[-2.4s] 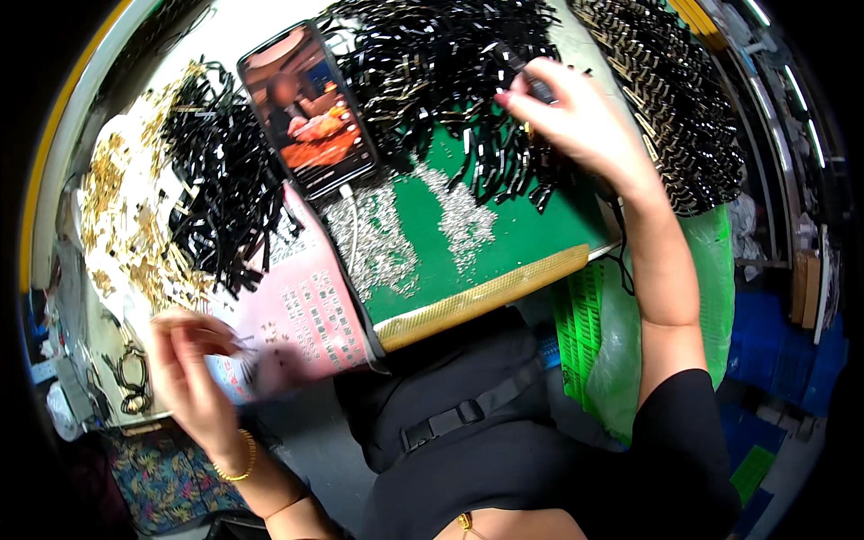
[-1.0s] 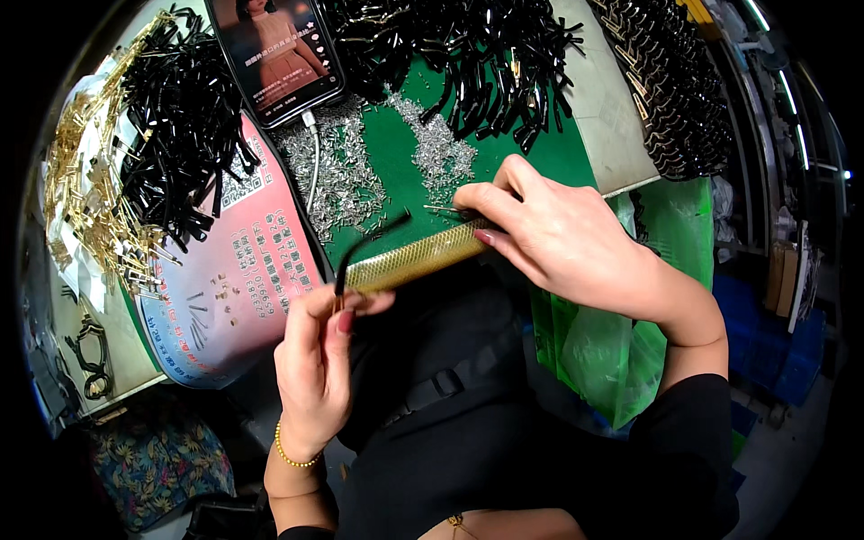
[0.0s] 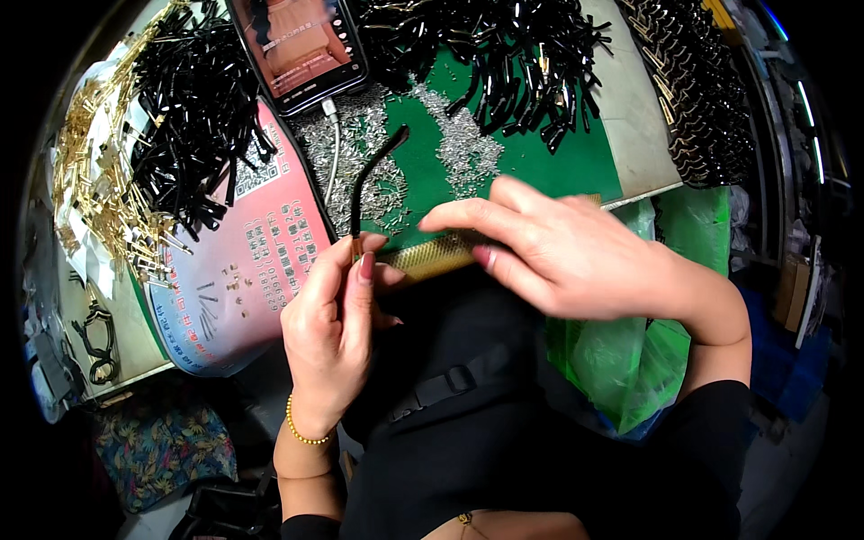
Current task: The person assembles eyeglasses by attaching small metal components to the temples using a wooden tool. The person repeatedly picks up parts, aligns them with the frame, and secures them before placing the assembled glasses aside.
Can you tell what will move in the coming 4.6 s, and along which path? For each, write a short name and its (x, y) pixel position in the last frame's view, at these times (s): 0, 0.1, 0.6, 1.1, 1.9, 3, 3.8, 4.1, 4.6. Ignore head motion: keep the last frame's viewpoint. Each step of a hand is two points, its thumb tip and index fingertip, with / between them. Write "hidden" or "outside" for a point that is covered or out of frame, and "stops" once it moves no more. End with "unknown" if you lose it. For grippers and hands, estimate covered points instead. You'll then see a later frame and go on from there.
black corded electric screwdriver: (497, 248) (481, 269) (506, 298) (537, 276) (590, 234) (515, 267) (539, 219) (535, 215) (481, 281)
black and gold eyeglass temple: (359, 192) (356, 191) (399, 210) (138, 326) (135, 346) (431, 380) (388, 269) (376, 289) (326, 275)
black and gold eyeglass temple: hidden hidden hidden hidden (509, 225) (486, 270) (383, 196) (369, 214) (342, 194)
left hand: (361, 263)/(371, 235) (361, 263)/(369, 234) (383, 269)/(373, 232) (164, 326)/(166, 311) (162, 279)/(162, 277) (427, 313)/(426, 302) (406, 268)/(409, 237) (397, 272)/(401, 248) (361, 267)/(381, 247)
right hand: (496, 257)/(445, 218) (451, 283)/(406, 244) (443, 291)/(423, 233) (257, 164)/(238, 151) (529, 287)/(500, 224) (447, 290)/(443, 285) (526, 237)/(486, 205) (521, 233)/(481, 203) (438, 286)/(399, 240)

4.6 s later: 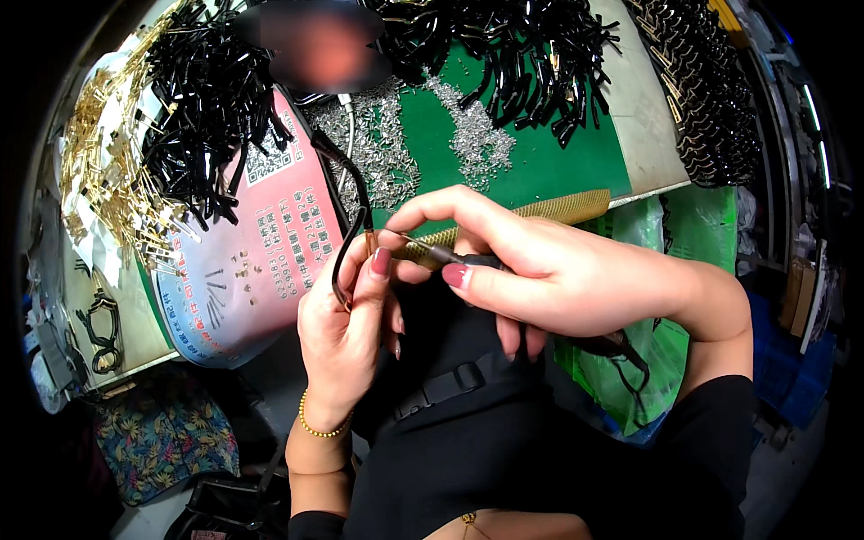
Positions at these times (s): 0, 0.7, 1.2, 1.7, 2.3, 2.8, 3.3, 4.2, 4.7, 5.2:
black corded electric screwdriver: (497, 271) (491, 263) (545, 2) (435, 293) (473, 244) (501, 208) (455, 242) (413, 225) (403, 232) (473, 195)
black and gold eyeglass temple: (340, 263) (409, 283) (264, 269) (282, 245) (394, 227) (185, 224) (274, 197) (301, 191) (294, 192) (303, 187)
black and gold eyeglass temple: (359, 182) (403, 225) (229, 238) (239, 219) (381, 184) (130, 226) (232, 196) (258, 178) (253, 170) (273, 155)
black eyeglass front frame: hidden hidden hidden (342, 313) (325, 253) (319, 264) (344, 320) (349, 325) (351, 324) (357, 320)
left hand: (376, 256)/(396, 237) (383, 259)/(387, 222) (277, 258)/(280, 226) (274, 261)/(270, 224) (352, 247)/(376, 204) (194, 224)/(208, 195) (286, 233)/(288, 208) (302, 229)/(302, 221) (291, 225)/(303, 211) (306, 224)/(308, 211)
right hand: (455, 274)/(415, 229) (474, 279)/(456, 208) (520, 1)/(540, 5) (407, 320)/(412, 300) (500, 229)/(449, 198) (509, 232)/(430, 187) (462, 276)/(381, 249) (424, 248)/(334, 229) (422, 244)/(334, 230) (387, 229)/(343, 201)

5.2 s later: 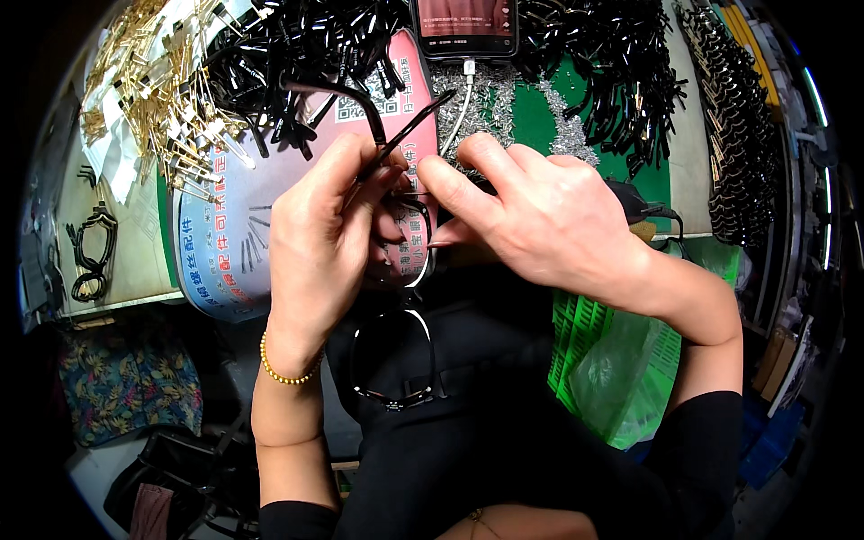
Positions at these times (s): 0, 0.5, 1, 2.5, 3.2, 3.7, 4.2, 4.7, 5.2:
black corded electric screwdriver: (567, 196) (568, 224) (556, 218) (622, 252) (617, 245) (616, 243) (615, 242) (603, 231) (557, 231)
black and gold eyeglass temple: (394, 140) (242, 68) (200, 258) (321, 352) (327, 357) (333, 357) (335, 350) (349, 362) (168, 241)
black and gold eyeglass temple: (362, 99) (287, 13) (292, 24) (309, 5) (285, 9) (282, 9) (257, 32) (267, 26) (96, 273)
black eyeglass front frame: (397, 294) (367, 170) (366, 173) (374, 153) (371, 153) (373, 151) (368, 156) (374, 155) (174, 325)
left hand: (386, 179)/(393, 166) (261, 94)/(251, 40) (241, 256)/(226, 226) (396, 283)/(378, 274) (393, 285)/(377, 274) (392, 284)/(378, 278) (381, 280)/(382, 264) (381, 278)/(381, 276) (216, 272)/(192, 269)
right hand: (468, 207)/(440, 166) (547, 243)/(510, 203) (551, 240)/(500, 193) (506, 273)/(437, 239) (499, 272)/(417, 247) (495, 273)/(421, 246) (495, 277)/(420, 248) (471, 265)/(435, 235) (523, 237)/(504, 226)

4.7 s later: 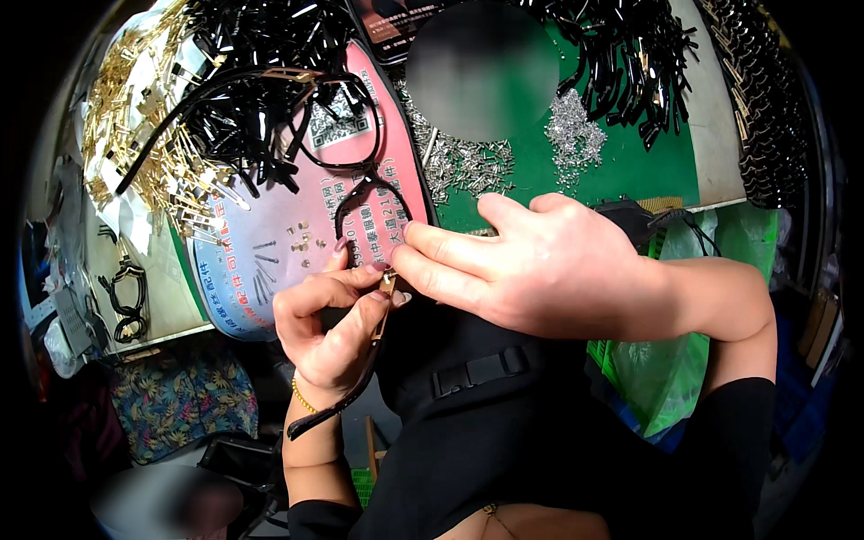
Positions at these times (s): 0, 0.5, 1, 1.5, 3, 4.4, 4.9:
black corded electric screwdriver: (614, 220) (561, 226) (580, 216) (665, 204) (683, 198) (638, 205) (630, 208)
black and gold eyeglass temple: (362, 378) (179, 303) hidden hidden hidden hidden hidden
black and gold eyeglass temple: (209, 86) (129, 331) (115, 240) hidden hidden hidden hidden
black eyeglass front frame: (358, 173) (203, 364) hidden hidden hidden hidden hidden
black and gold eyeglass temple: hidden hidden hidden hidden (626, 199) (485, 167) (444, 169)
left hand: (389, 291)/(381, 296) (222, 324)/(203, 323) (154, 236)/(132, 232) (194, 201)/(189, 192) (529, 262)/(551, 217) (491, 237)/(481, 191) (463, 244)/(450, 199)
right hand: (472, 272)/(429, 248) (524, 236)/(504, 226) (560, 216)/(539, 222) (636, 196)/(622, 200) (596, 199)/(606, 185) (616, 228)/(584, 195) (614, 230)/(581, 199)

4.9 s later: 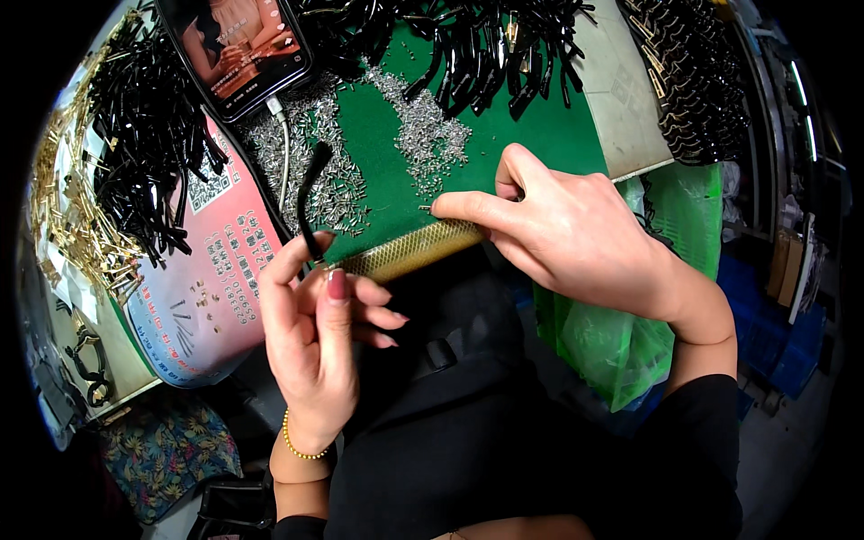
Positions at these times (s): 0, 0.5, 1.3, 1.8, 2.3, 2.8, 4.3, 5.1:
black corded electric screwdriver: (516, 202) (492, 208) (408, 275) (196, 201) (252, 184) (475, 230) (503, 206) (493, 302)
black and gold eyeglass temple: (304, 209) (297, 212) (353, 232) (123, 339) (139, 304) (399, 360) (340, 278) (374, 275)
black and gold eyeglass temple: hidden hidden hidden hidden (206, 218) (445, 234) (330, 198) (357, 188)
left hand: (330, 278)/(318, 235) (313, 281)/(326, 253) (341, 281)/(323, 249) (136, 331)/(119, 319) (139, 302)/(130, 296) (385, 310)/(380, 293) (345, 274)/(357, 248) (353, 265)/(344, 217)
right hand: (503, 228)/(456, 205) (494, 238)/(437, 208) (406, 301)/(371, 238) (228, 199)/(216, 185) (245, 223)/(265, 196) (395, 273)/(402, 258) (502, 228)/(454, 200) (429, 280)/(392, 227)

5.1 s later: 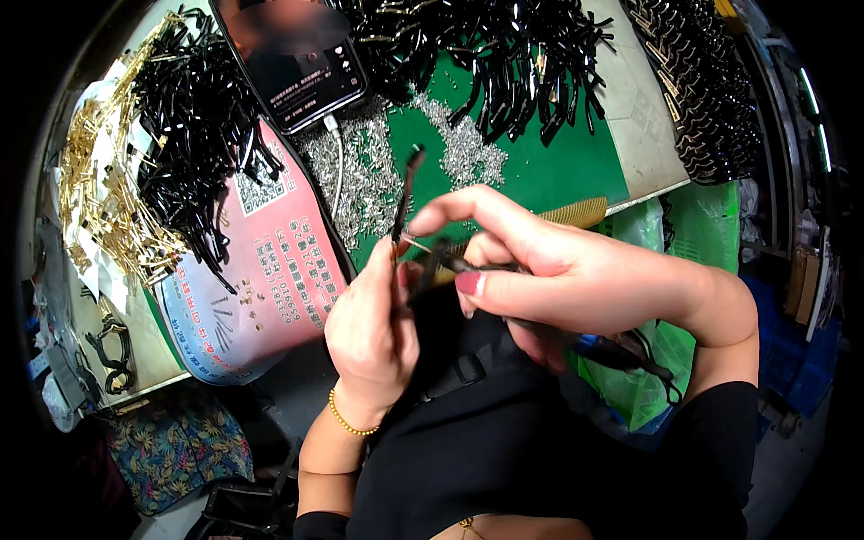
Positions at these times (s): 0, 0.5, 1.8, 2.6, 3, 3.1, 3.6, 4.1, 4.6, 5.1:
black corded electric screwdriver: (527, 308) (458, 51) (504, 232) (484, 246) (427, 260) (425, 260) (427, 253) (413, 256) (458, 233) (471, 204)
black and gold eyeglass temple: (416, 283) (232, 303) (217, 285) (274, 251) (288, 246) (291, 246) (329, 231) (309, 234) (313, 234) (215, 167)
black and gold eyeglass temple: (404, 202) (183, 268) (159, 278) (229, 250) (241, 238) (248, 242) (304, 243) (270, 222) (275, 215) (229, 128)
black eyeglass front frame: hidden hidden (315, 285) (339, 347) (334, 352) (333, 352) (345, 355) (347, 356) (349, 356) (299, 244)
left hand: (396, 273)/(392, 228) (257, 290)/(254, 258) (236, 288)/(238, 255) (280, 269)/(288, 243) (296, 262)/(304, 247) (294, 265)/(304, 248) (319, 282)/(317, 256) (313, 266)/(313, 260) (315, 266)/(315, 256) (220, 182)/(216, 152)
right hand: (472, 285)/(436, 240) (437, 74)/(447, 43) (495, 255)/(438, 222) (481, 275)/(395, 246) (442, 284)/(363, 273) (441, 284)/(363, 272) (439, 283)/(360, 269) (428, 276)/(347, 266) (400, 270)/(348, 244) (465, 232)/(413, 199)

